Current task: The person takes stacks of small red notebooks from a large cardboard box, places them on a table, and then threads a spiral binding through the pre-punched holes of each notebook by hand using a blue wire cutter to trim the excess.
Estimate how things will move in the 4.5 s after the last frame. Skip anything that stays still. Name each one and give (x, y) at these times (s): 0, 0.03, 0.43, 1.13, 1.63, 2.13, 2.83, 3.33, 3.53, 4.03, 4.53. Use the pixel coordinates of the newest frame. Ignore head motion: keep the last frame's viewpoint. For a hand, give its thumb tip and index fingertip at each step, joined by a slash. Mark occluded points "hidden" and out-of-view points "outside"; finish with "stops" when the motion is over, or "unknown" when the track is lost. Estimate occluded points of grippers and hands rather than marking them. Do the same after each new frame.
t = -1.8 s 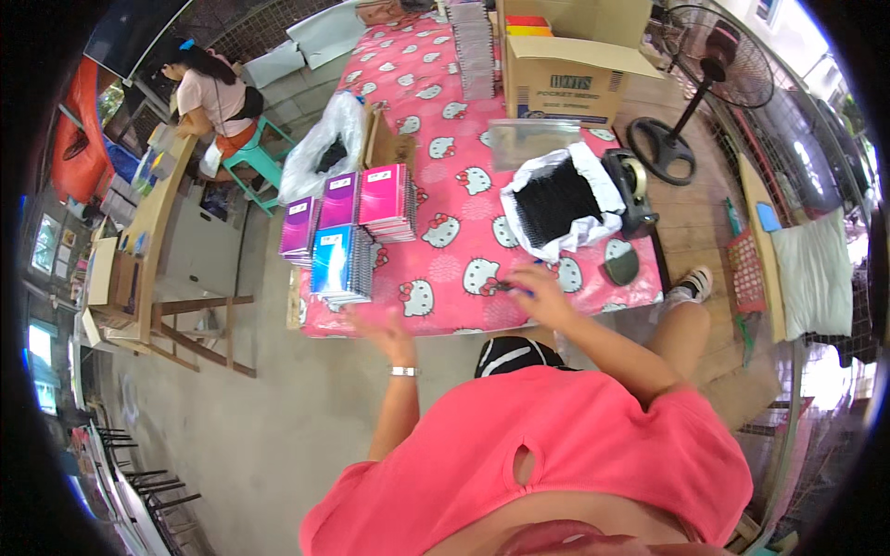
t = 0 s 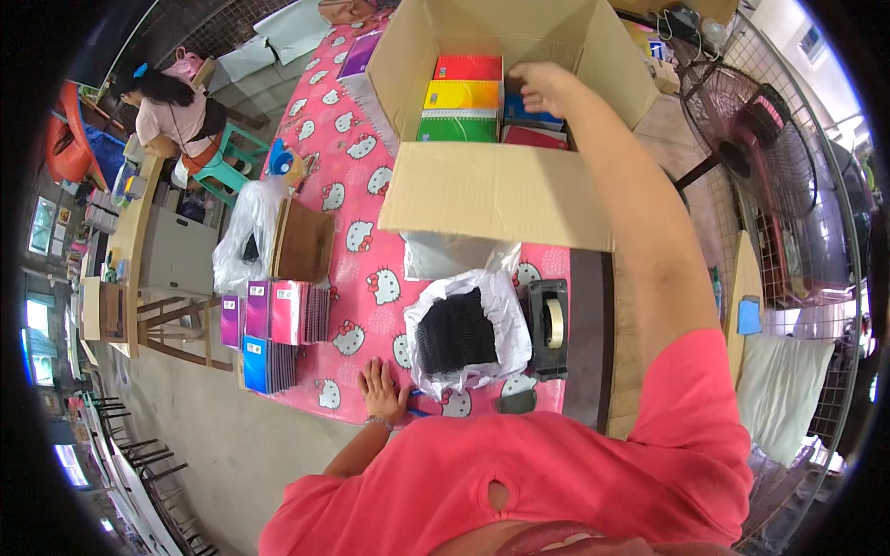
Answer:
left hand: (408, 387)/(384, 362) (409, 387)/(383, 362) (412, 399)/(383, 369) (417, 398)/(387, 369) (416, 398)/(387, 369) (409, 403)/(381, 372) (393, 393)/(379, 371) (386, 387)/(378, 370) (389, 389)/(378, 371) (386, 389)/(377, 371) (383, 382)/(377, 367)
right hand: (507, 64)/(519, 71) (502, 71)/(515, 78) (506, 53)/(523, 75) (498, 57)/(485, 80) (491, 55)/(487, 75) (479, 59)/(478, 79) (466, 58)/(470, 69) (473, 63)/(466, 82) (470, 67)/(466, 86) (465, 63)/(470, 78) (472, 65)/(469, 80)

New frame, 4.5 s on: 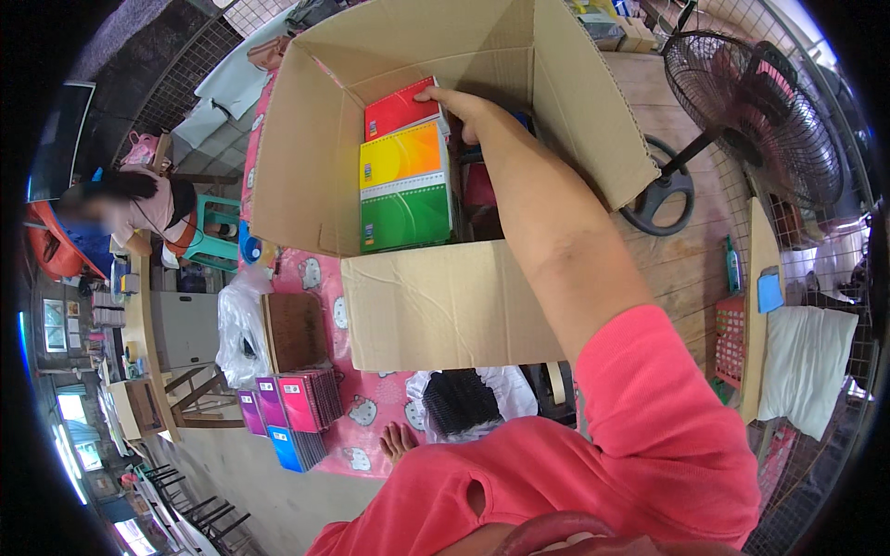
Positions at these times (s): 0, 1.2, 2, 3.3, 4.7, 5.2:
stack of red notebooks: (400, 108) (394, 108) (362, 122) (598, 346) (710, 391) (697, 410)
left hand: (408, 431)/(399, 421) (412, 431)/(401, 420) (418, 431)/(406, 419) (383, 180)/(384, 165) (424, 96)/(414, 116) (439, 110)/(403, 121)
right hand: (415, 97)/(419, 111) (414, 91)/(419, 110) (426, 90)/(418, 100) (746, 323)/(667, 206) (743, 446)/(731, 397) (725, 460)/(714, 417)

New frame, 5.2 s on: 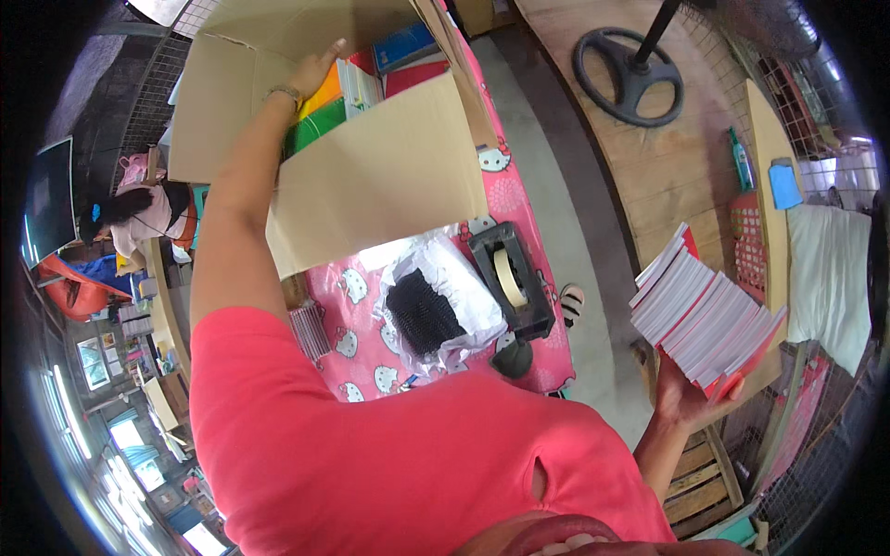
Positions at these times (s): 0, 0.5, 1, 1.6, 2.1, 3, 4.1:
stack of red notebooks: (704, 314) (679, 296) (536, 421) (416, 453) (440, 450) (456, 437) (426, 407)
left hand: (344, 43)/(327, 66) (398, 127)/(414, 104) (487, 488)/(521, 378) (370, 469)/(401, 430) (411, 457)/(420, 421) (425, 445)/(422, 424) (362, 427)/(367, 412)
right hand: (742, 382)/(725, 323) (729, 369)/(706, 293) (563, 482)/(605, 387) (459, 494)/(461, 470) (445, 475)/(445, 439) (487, 446)/(474, 424) (433, 421)/(426, 398)

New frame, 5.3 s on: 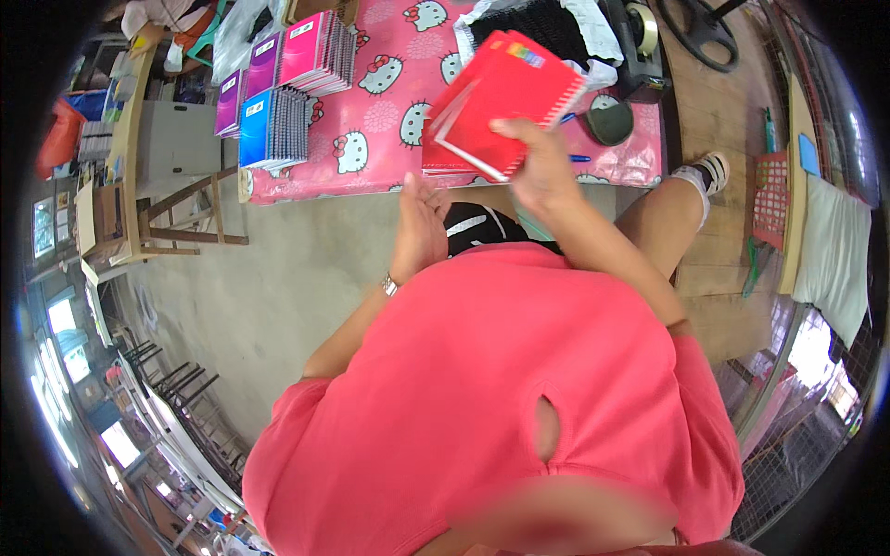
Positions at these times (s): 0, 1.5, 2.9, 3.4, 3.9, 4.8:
stack of red notebooks: (503, 106) (501, 142) stops
red notebook: hidden (477, 138) (453, 129) (468, 127) (467, 136) (476, 144)
black spiral coil: hidden hidden (540, 149) (554, 158) (566, 192) (570, 186)
dark green rubber pad: (608, 122) (608, 122) (608, 122) (608, 122) (608, 122) (546, 132)
left hand: (401, 175)/(427, 170) (477, 184)/(491, 160) (510, 144)/(493, 131) (521, 148)/(517, 125) (512, 162)/(517, 141) (502, 167)/(490, 138)
right hand: (499, 125)/(503, 95) (543, 13)/(545, 5) (538, 142)/(521, 125) (548, 150)/(534, 120) (566, 117)/(574, 99) (550, 165)/(527, 139)

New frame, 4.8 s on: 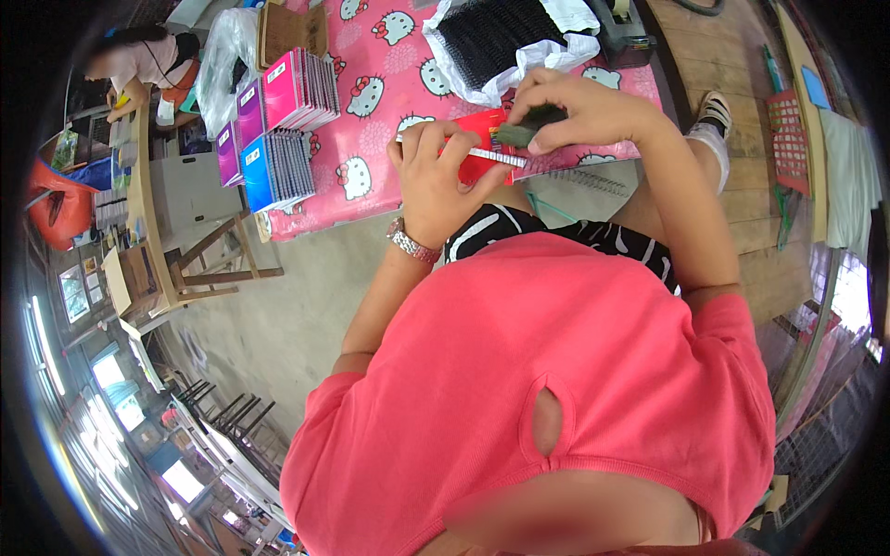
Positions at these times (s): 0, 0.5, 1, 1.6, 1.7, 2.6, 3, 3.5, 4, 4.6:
red notebook: (466, 152) (467, 153) (473, 151) (473, 145) (472, 145) (470, 115) (476, 110) (469, 113) (367, 162) (372, 161)
black spiral coil: (570, 175) (555, 170) (517, 159) (477, 142) (476, 141) (465, 105) (472, 103) (465, 108) (343, 166) (351, 167)
blue wire cutter: (541, 135) (541, 135) (541, 135) (541, 135) (541, 135) (572, 117) (480, 195) (484, 208) (544, 117) (552, 130)
dark green rubber pad: (528, 126) (524, 123) (503, 116) (514, 116) (529, 105) (629, 101) stops
left hand: (498, 168)/(477, 143) (498, 171)/(476, 140) (470, 159)/(445, 134) (451, 152)/(432, 136) (449, 151)/(431, 136) (430, 145)/(422, 135) (433, 141)/(427, 122) (426, 153)/(427, 135) (354, 185)/(344, 189) (490, 193)/(490, 178)
right hand: (540, 160)/(515, 135) (541, 161)/(506, 133) (527, 152)/(496, 124) (532, 137)/(503, 108) (537, 131)/(512, 99) (568, 140)/(580, 133) (488, 199)/(480, 145) (477, 196)/(463, 182) (550, 122)/(552, 108) (496, 14)/(506, 2)

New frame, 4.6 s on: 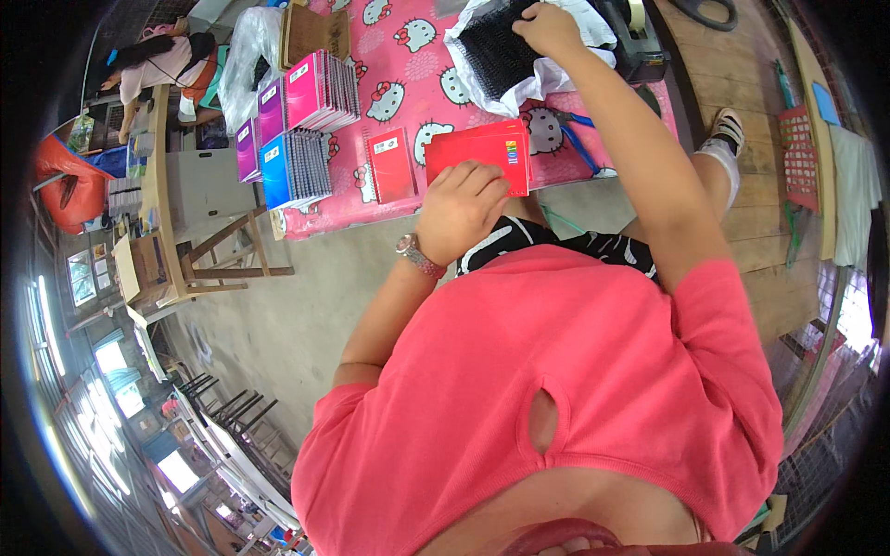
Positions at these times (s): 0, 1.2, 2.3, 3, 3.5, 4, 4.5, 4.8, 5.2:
red notebook: (478, 154) (467, 146) (482, 155) (485, 161) (486, 162) (487, 163) (484, 140) stops
black spiral coil: hidden (547, 150) (592, 186) (587, 187) (548, 178) (506, 166) (481, 134) (488, 124) (486, 127)
blue wire cutter: (573, 133) (573, 133) (573, 133) (573, 133) (573, 133) (573, 133) (573, 133) (553, 127) (559, 139)
dark green rubber pad: (648, 101) (648, 101) (634, 120) (530, 154) (522, 139) (514, 133) (620, 113) (647, 123) (647, 123)
left hand: (504, 201)/(505, 186) (505, 157)/(505, 142) (518, 176)/(515, 157) (504, 178)/(493, 154) (501, 179)/(481, 152) (480, 169)/(455, 147) (454, 155)/(446, 143) (448, 160)/(439, 147) (449, 162)/(440, 146)
right hand: (513, 26)/(523, 14) (555, 145)/(542, 129) (637, 136)/(632, 112) (558, 169)/(511, 149) (547, 174)/(509, 147) (529, 157)/(501, 131) (618, 127)/(621, 100) (589, 140)/(598, 106) (580, 154)/(581, 119)

